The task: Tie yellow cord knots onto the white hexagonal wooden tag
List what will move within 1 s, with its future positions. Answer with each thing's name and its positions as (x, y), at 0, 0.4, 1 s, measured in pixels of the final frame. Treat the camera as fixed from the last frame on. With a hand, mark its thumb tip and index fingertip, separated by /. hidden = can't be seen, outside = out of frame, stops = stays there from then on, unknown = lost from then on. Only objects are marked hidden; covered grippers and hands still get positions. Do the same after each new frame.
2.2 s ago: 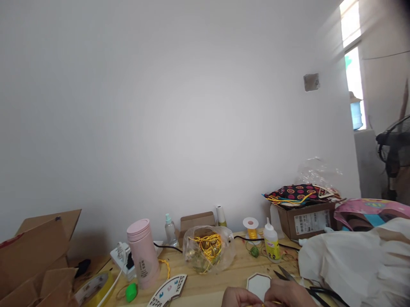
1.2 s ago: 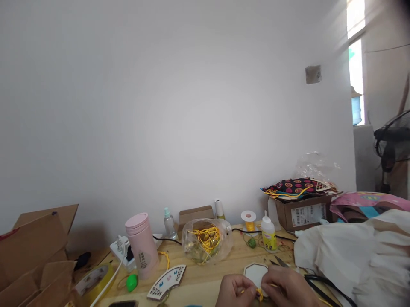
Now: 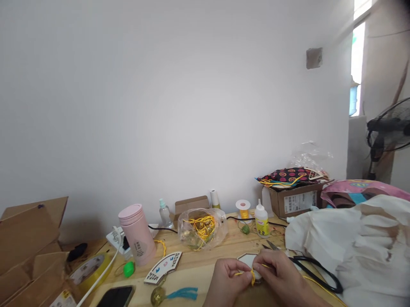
right hand: (255, 263)/(255, 274) (254, 263)/(255, 276) (250, 269)/(256, 284)

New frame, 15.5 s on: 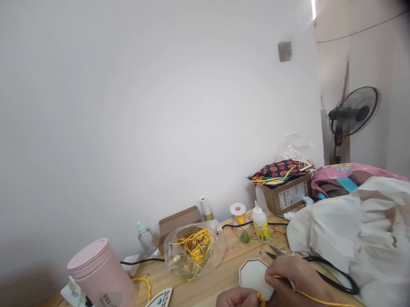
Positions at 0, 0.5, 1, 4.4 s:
yellow knotted cord: (261, 298) (262, 301) (262, 305) (248, 298)

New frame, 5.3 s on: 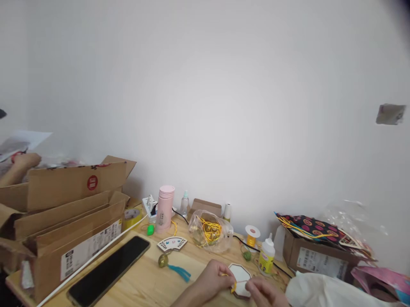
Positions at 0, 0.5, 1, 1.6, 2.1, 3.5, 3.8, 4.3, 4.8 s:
yellow knotted cord: (234, 287) (228, 284) (236, 289) (241, 281) (249, 287) (250, 288) (250, 288) (249, 282) (249, 282)
left hand: (235, 281)/(236, 282) (235, 288)/(237, 291) (237, 280)/(233, 281) (247, 281)/(248, 287) (249, 283)/(250, 291) (252, 289)/(250, 289) (250, 283)/(251, 290) (248, 274)/(247, 283) (246, 273)/(244, 280)

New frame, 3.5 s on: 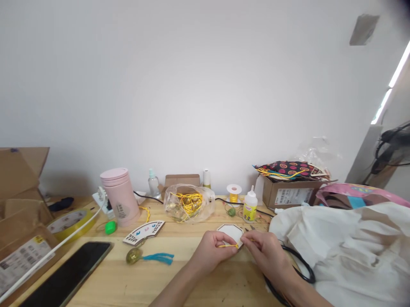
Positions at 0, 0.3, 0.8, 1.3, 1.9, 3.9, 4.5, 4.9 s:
left hand: (239, 248)/(237, 247) (237, 243)/(238, 247) (233, 236)/(233, 244) (231, 235)/(230, 242) (237, 239)/(237, 244) (234, 243)/(235, 245) (241, 242)/(239, 250) (240, 243)/(243, 250)
right hand: (244, 236)/(243, 249) (243, 234)/(242, 245) (239, 241)/(237, 250) (239, 244)/(236, 252) (239, 241)/(240, 255) (238, 246)/(230, 240) (242, 246)/(234, 244) (243, 247)/(238, 248)

